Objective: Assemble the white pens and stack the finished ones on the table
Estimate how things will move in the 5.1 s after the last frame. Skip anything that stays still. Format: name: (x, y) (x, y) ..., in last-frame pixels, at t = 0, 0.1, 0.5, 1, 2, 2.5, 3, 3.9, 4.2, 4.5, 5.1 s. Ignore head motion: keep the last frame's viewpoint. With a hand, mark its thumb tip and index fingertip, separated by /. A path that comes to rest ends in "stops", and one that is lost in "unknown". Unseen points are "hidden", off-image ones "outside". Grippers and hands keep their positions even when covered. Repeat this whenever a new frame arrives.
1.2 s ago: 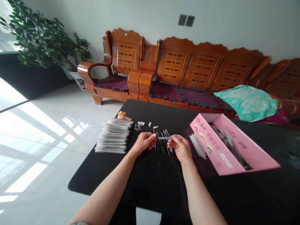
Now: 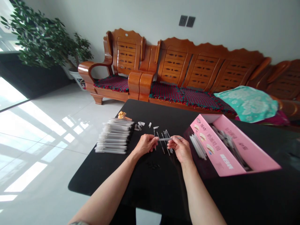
pile of small translucent pen caps: (141, 126) (141, 126) (141, 126) (141, 126) (141, 126) (142, 126) (143, 127) (143, 129) (145, 130) (146, 131) (147, 135)
left hand: (159, 137)/(156, 145) (160, 139)/(157, 144) (159, 138)/(157, 144) (159, 138)/(156, 143) (153, 137)/(149, 130) (152, 129)/(147, 121) (153, 131)/(148, 125) (151, 133)/(147, 126) (153, 137)/(151, 129) (157, 131)/(160, 128) (149, 132)/(150, 130)

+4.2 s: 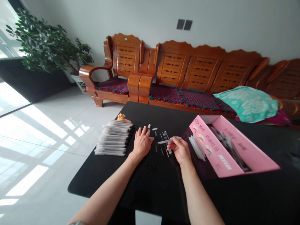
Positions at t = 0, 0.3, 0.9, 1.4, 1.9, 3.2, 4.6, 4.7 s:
white pen: (169, 141) (169, 141) (172, 141) (172, 149) (179, 137) (172, 141) (116, 122) (116, 122)
pile of small translucent pen caps: (143, 131) (144, 133) (146, 136) hidden hidden (139, 138) stops
small translucent pen cap: hidden hidden hidden (152, 139) (157, 138) (161, 144) hidden hidden
left hand: (152, 138)/(150, 130) (156, 133)/(159, 130) (148, 133)/(149, 132) (151, 139)/(151, 139) (155, 138)/(157, 138) (162, 144)/(162, 147) (104, 121)/(107, 121) (102, 121)/(106, 121)
right hand: (173, 138)/(172, 139) (174, 139)/(172, 139) (177, 136)/(174, 139) (171, 140)/(170, 132) (175, 139)/(174, 136) (169, 141)/(168, 141) (171, 139)/(168, 138) (170, 139)/(168, 138)

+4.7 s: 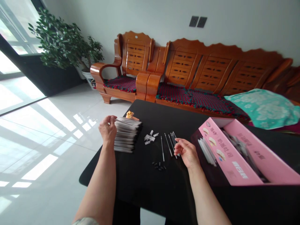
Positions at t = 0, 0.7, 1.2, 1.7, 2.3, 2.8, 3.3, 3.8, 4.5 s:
bunch of white pen barrels: (207, 152) (207, 152) (205, 145) (203, 147) (195, 146) (186, 146) stops
thin pen refill: (162, 148) (162, 148) (162, 148) (162, 148) (162, 148) (162, 148) (162, 148) (168, 143) (173, 142)
left hand: (113, 117)/(116, 118) (118, 118)/(119, 116) (155, 133)/(159, 131) (154, 133)/(158, 132) (154, 134)/(158, 132) (154, 134)/(158, 133) (155, 137)/(158, 137) (161, 147)/(160, 147) (165, 143)/(167, 143)
right hand: (180, 141)/(177, 139) (187, 138)/(183, 138) (206, 146)/(208, 141) (200, 146)/(203, 143) (191, 144)/(194, 143) (189, 144)/(186, 140) (193, 142)/(191, 137) (183, 140)/(182, 144) (191, 138)/(189, 138)

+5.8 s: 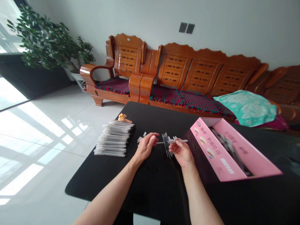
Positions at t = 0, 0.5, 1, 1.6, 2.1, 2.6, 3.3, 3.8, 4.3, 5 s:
white pen: (176, 141) (184, 142) (182, 142) (173, 143) stops
left hand: (155, 136)/(159, 136) (161, 169)/(161, 165) (164, 153)/(162, 153) (160, 144)/(158, 146) (161, 145)/(158, 147) (162, 145)/(158, 146) (162, 144)/(160, 150) (162, 144)/(160, 148) (163, 145)/(159, 145) (160, 142)/(159, 150)
right hand: (177, 142)/(176, 140) (184, 140)/(183, 140) (181, 141)/(180, 140) (172, 144)/(171, 142) stops

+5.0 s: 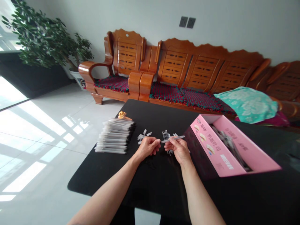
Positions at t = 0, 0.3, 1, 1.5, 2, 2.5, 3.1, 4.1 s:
small translucent pen cap: hidden hidden hidden hidden hidden (152, 135) (160, 139) (162, 142)
left hand: (161, 139)/(160, 147) (163, 142)/(160, 140) (161, 139)/(160, 147) (155, 135)/(154, 135) (145, 132)/(147, 130) (152, 136)/(151, 137) (158, 139)/(160, 139) (161, 143)/(162, 145)
right hand: (171, 139)/(169, 139) (171, 139)/(169, 139) (171, 139)/(169, 139) (173, 138)/(172, 139) (171, 141)/(169, 133) (172, 141)/(169, 137) (177, 137)/(177, 136) (173, 138)/(171, 138)

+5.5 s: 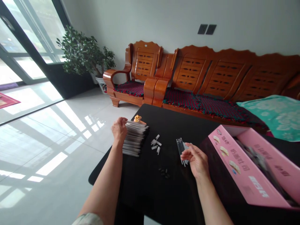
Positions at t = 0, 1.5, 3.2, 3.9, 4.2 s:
left hand: (124, 120)/(128, 120) (160, 139)/(162, 135) (161, 142)/(164, 138) (162, 134)/(166, 132) (158, 137)/(163, 135)
right hand: (190, 147)/(187, 144) (186, 173)/(181, 163) outside/(145, 224) (203, 169)/(200, 167) (203, 155)/(201, 156)

